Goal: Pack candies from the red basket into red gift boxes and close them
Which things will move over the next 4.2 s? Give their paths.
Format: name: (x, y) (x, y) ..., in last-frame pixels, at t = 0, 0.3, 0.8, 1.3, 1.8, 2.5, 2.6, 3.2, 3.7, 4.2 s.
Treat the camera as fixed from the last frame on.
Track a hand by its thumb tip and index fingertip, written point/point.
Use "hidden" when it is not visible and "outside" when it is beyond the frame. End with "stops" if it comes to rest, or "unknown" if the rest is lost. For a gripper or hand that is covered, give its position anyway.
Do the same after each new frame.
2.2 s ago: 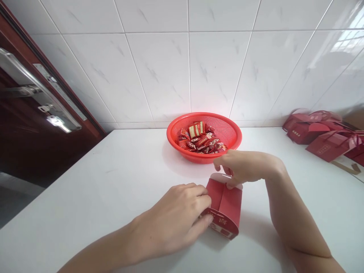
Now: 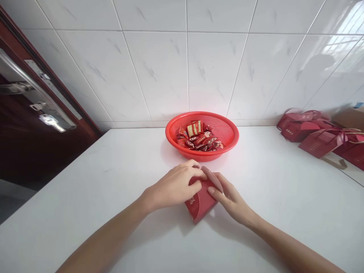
red cardboard gift box: (202, 196) (200, 197) (199, 199) (199, 199) (199, 198) (199, 197) (199, 198) (201, 199) (211, 192) (212, 190)
left hand: (199, 181)/(209, 186) (195, 182)/(211, 180) (193, 183)/(205, 177) (194, 182)/(203, 177) (199, 182)/(207, 177) (184, 204)/(192, 190) (185, 201)/(187, 189) (194, 201)/(190, 186) (212, 191)/(215, 177) (214, 190)/(214, 175)
right hand: (208, 185)/(200, 175) (208, 189)/(201, 170) (209, 193)/(200, 175) (209, 195)/(200, 175) (210, 195)/(201, 175) (218, 189)/(213, 174) (218, 191)/(214, 174) (209, 206)/(206, 191) (219, 184)/(213, 176) (213, 201)/(211, 175)

